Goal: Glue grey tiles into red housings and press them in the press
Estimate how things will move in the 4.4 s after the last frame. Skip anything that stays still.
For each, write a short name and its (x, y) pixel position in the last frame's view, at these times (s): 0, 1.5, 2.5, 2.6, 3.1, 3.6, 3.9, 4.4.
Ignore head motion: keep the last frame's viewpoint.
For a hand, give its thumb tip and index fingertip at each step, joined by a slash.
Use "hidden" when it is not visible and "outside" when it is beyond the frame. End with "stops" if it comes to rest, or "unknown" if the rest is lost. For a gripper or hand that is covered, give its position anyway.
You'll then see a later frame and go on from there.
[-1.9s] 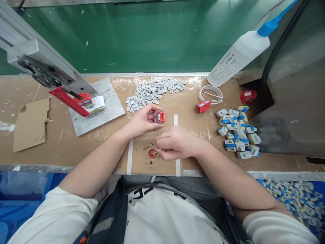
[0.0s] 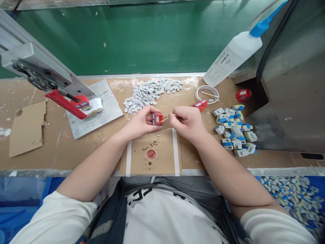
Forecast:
red plastic housing: (157, 119) (152, 111) (150, 111) (154, 115) (154, 118) (149, 114) (148, 116) (52, 136)
grey block with blue and yellow stripes: hidden (216, 110) (169, 111) (166, 115) (162, 117) (153, 114) (120, 121) (57, 135)
thin wooden glue stick: (165, 119) (153, 151) stops
left hand: (164, 130)/(159, 116) (162, 122)/(157, 106) (159, 118)/(156, 106) (160, 122)/(158, 109) (159, 126)/(160, 113) (157, 115)/(158, 113) (159, 119)/(157, 114) (54, 134)/(62, 130)
right hand: (170, 115)/(183, 122) (211, 113)/(217, 109) (163, 117)/(162, 104) (158, 124)/(162, 109) (154, 128)/(157, 114) (157, 122)/(147, 107) (155, 126)/(147, 112) (61, 114)/(69, 115)

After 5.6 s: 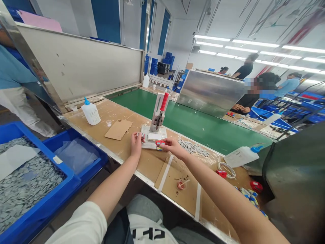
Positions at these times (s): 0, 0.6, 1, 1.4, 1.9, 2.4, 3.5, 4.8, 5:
red plastic housing: (141, 138) (140, 137) (142, 137) (142, 136) (143, 136) (146, 134) (144, 134) (155, 132) (155, 132)
red plastic housing: (160, 144) (181, 151) (193, 157) (202, 172) (200, 187) (215, 193) (211, 195) stops
grey block with blue and yellow stripes: (143, 138) (143, 137) (144, 137) (144, 136) (144, 135) (146, 130) (145, 134) hidden hidden
red press lever: (164, 102) (164, 102) (164, 102) (164, 102) (164, 102) (164, 102) (164, 104) (165, 115) (162, 129)
left hand: (141, 132)/(140, 134) (142, 133)/(140, 134) (142, 132)/(139, 134) (142, 132)/(139, 134) (143, 133)/(140, 132) (151, 137)/(148, 132) (149, 134)/(148, 131) (158, 137)/(154, 127) (158, 137)/(154, 127)
right hand: (159, 146)/(159, 144) (187, 153)/(179, 149) (198, 164)/(190, 153) (199, 176)/(205, 169) (204, 193)/(203, 194) (216, 199)/(213, 192) (162, 101)/(162, 98) (162, 117)/(160, 113) (161, 131)/(157, 128)

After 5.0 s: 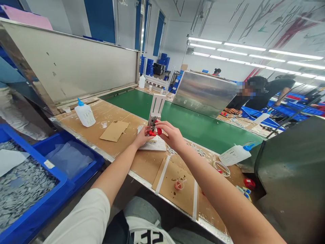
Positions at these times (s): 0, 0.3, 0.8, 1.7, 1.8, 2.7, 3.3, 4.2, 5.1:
right hand: (158, 132)/(154, 129) (158, 139)/(153, 139) (157, 140)/(153, 140) (150, 139)/(153, 143) (149, 140)/(152, 142) (150, 140)/(152, 142) (151, 127)/(161, 138) (153, 137)/(158, 144) (151, 140)/(153, 140)

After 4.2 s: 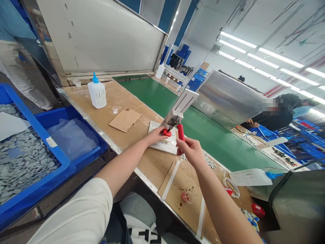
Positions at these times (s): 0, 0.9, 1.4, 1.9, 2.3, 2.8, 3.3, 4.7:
red plastic housing: (167, 132) (165, 132) (165, 133) (160, 132) (162, 135) (165, 130) stops
red press lever: (181, 134) (172, 134) (181, 130) (195, 113) (196, 115) (195, 115) (189, 125) (180, 135)
right hand: (174, 139)/(177, 148) (166, 140)/(167, 140) (180, 131)/(178, 141) (206, 107)/(190, 118) (206, 111)/(191, 121) (206, 109)/(191, 120) (193, 121)/(190, 133) (178, 136)/(181, 145)

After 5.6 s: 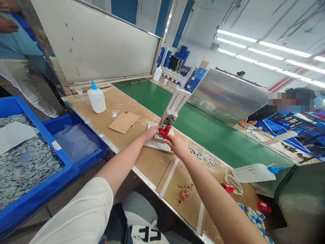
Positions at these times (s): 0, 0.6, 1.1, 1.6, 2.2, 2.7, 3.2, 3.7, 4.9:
red plastic housing: hidden (240, 204) (239, 153) (262, 158) (262, 158) (262, 158) (262, 158) (262, 158) hidden
red plastic housing: (229, 188) (229, 188) (229, 188) (229, 186) (195, 150) (200, 160) (199, 163) (198, 165) (198, 160)
thin wooden glue stick: hidden hidden hidden (194, 189) (194, 189) (194, 189) (197, 190) (197, 192) (203, 189)
white tape ring: (234, 184) (234, 184) (234, 184) (234, 184) (213, 168) (237, 183) stops
left hand: (160, 132)/(165, 130) (181, 140)/(183, 144) (196, 154)/(192, 158) (202, 163)/(198, 165) (200, 153)/(198, 149) (206, 166)/(203, 159) (202, 172)/(203, 164) (201, 173)/(202, 165) (204, 153)/(201, 160)
right hand: (162, 139)/(167, 143) (215, 203)/(219, 193) (221, 153)/(222, 150) (225, 191)/(225, 185) (203, 172)/(199, 167) (195, 187)/(202, 194) (197, 190)/(205, 201) (199, 192)/(196, 200) (204, 187)/(214, 198)

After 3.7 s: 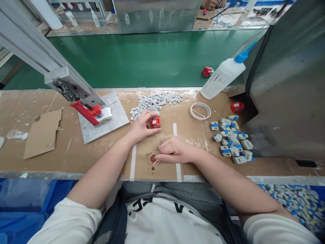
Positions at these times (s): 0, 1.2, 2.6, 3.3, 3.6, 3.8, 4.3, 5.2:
red plastic housing: (155, 123) (148, 120) (154, 126) (146, 119) (147, 120) (150, 122) (152, 123) (154, 118)
thin wooden glue stick: (157, 160) (160, 154) (164, 136) (158, 157) stops
small grey tile: hidden hidden hidden (156, 112) (162, 115) (160, 120) stops
left hand: (161, 130)/(160, 118) (149, 107)/(154, 116) (157, 116)/(156, 125) (147, 106)/(150, 116) (148, 108)/(151, 117) (150, 111)/(153, 119) (153, 114)/(155, 121) (155, 121)/(158, 113)
right hand: (156, 161)/(162, 165) (160, 151)/(176, 153) (168, 134)/(179, 142) (158, 113)/(160, 113) (162, 116)/(162, 117) (161, 121)/(159, 119) (159, 123)/(157, 124) (158, 122)/(159, 126)

